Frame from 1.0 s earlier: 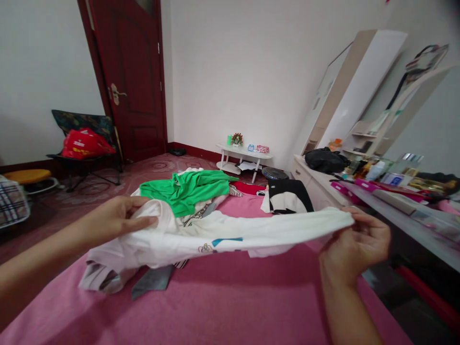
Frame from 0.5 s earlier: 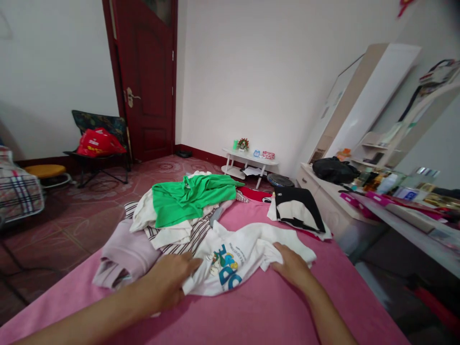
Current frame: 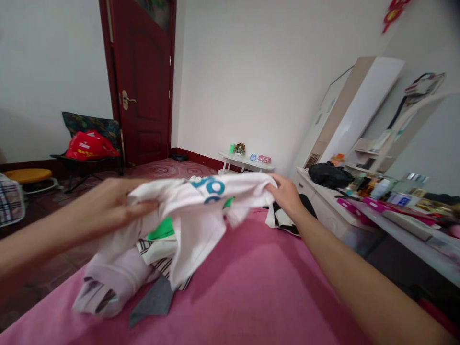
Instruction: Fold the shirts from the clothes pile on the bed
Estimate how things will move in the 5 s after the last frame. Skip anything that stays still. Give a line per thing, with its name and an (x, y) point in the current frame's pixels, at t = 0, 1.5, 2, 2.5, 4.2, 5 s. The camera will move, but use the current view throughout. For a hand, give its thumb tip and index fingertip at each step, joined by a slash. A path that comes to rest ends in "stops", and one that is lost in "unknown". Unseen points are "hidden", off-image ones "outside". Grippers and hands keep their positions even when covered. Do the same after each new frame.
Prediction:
white T-shirt with blue cartoon print: (205, 196) (165, 220) stops
black shirt with white panel: (296, 213) (297, 214) (290, 216) (273, 220) (231, 306) hidden
right hand: (268, 191)/(264, 186) (294, 226)/(289, 227) (270, 229)/(266, 215) (224, 283)/(221, 275) (294, 307)/(283, 298) unknown

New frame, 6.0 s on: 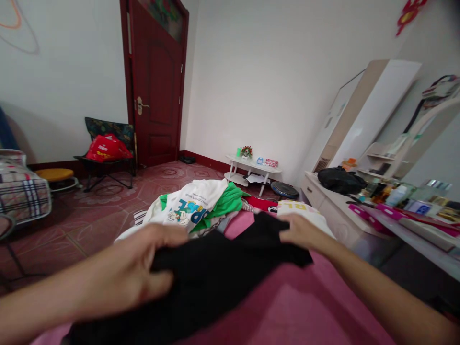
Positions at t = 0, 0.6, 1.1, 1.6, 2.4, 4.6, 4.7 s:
black shirt with white panel: (212, 268) (218, 213) (219, 193) (209, 200) stops
white T-shirt with yellow and pink print: (305, 215) (305, 215) (305, 215) (301, 220) hidden (251, 291) (253, 289)
left hand: (175, 240)/(191, 233) (204, 216)/(208, 196) (200, 204)/(199, 191) (199, 205)/(200, 193) (200, 226)/(209, 211) (216, 255)/(209, 257) (216, 242)/(210, 242)
right hand: (279, 233)/(274, 232) (247, 264)/(247, 241) (277, 163)/(275, 165) (302, 233)/(305, 229) unknown

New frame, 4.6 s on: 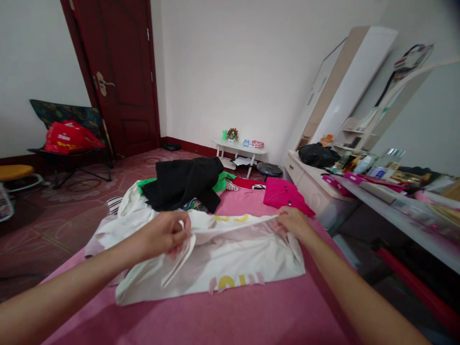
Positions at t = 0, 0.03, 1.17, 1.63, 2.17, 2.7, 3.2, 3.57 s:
white T-shirt with yellow and pink print: (223, 254) (223, 251) hidden hidden (225, 234) (215, 261) (175, 160) (181, 177)
left hand: (194, 230)/(187, 233) (192, 218)/(187, 219) unknown

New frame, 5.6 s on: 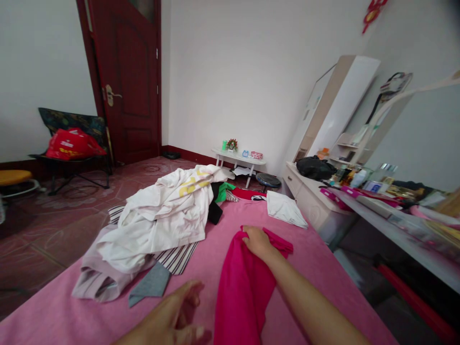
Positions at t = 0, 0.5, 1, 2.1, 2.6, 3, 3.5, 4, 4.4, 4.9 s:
magenta shirt: (246, 278) (245, 259) (227, 279) (235, 318) (224, 285) (202, 229) (183, 178) (169, 188) stops
plain white long-sleeved shirt: (285, 209) (285, 209) (285, 209) (285, 209) (285, 209) (285, 209) (285, 209) (282, 206) (272, 208) (229, 271)
left hand: (209, 330)/(209, 285) (204, 264)/(193, 268) (180, 321)/(189, 304) unknown
right hand: (246, 237)/(242, 232) (321, 195)/(328, 195) (307, 265)/(300, 264) outside/(301, 336) (281, 299)/(272, 258) unknown

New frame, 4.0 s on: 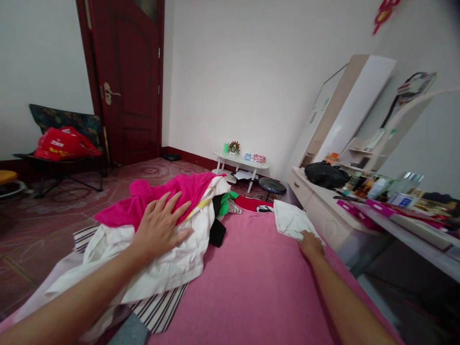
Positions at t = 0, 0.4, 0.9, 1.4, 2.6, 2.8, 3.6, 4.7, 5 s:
plain white long-sleeved shirt: (295, 221) (290, 232) outside (285, 329) outside outside outside (260, 266) (262, 258)
left hand: (190, 227)/(190, 204) (191, 228)/(190, 204) (198, 271)/(209, 254) outside/(248, 307) unknown
right hand: (300, 239)/(302, 233) (264, 259)/(261, 256) outside/(235, 306) (325, 281)/(325, 282) (340, 341)/(328, 307) (336, 321)/(338, 288) outside outside/(282, 313) (309, 340)/(283, 319)

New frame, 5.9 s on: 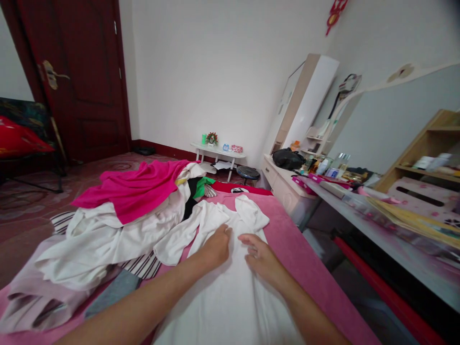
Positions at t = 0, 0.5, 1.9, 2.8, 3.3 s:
plain white long-sleeved shirt: (230, 283) (237, 266) (242, 258) (239, 257) (239, 267)
left hand: (223, 246)/(233, 237) (225, 234)/(226, 222) (228, 213)/(224, 202) (213, 199)/(217, 197) (222, 212)/(222, 202)
right hand: (249, 261)/(239, 240) (257, 223)/(262, 217) (274, 206)/(278, 198) (274, 214)/(278, 214) (273, 220)/(277, 213)

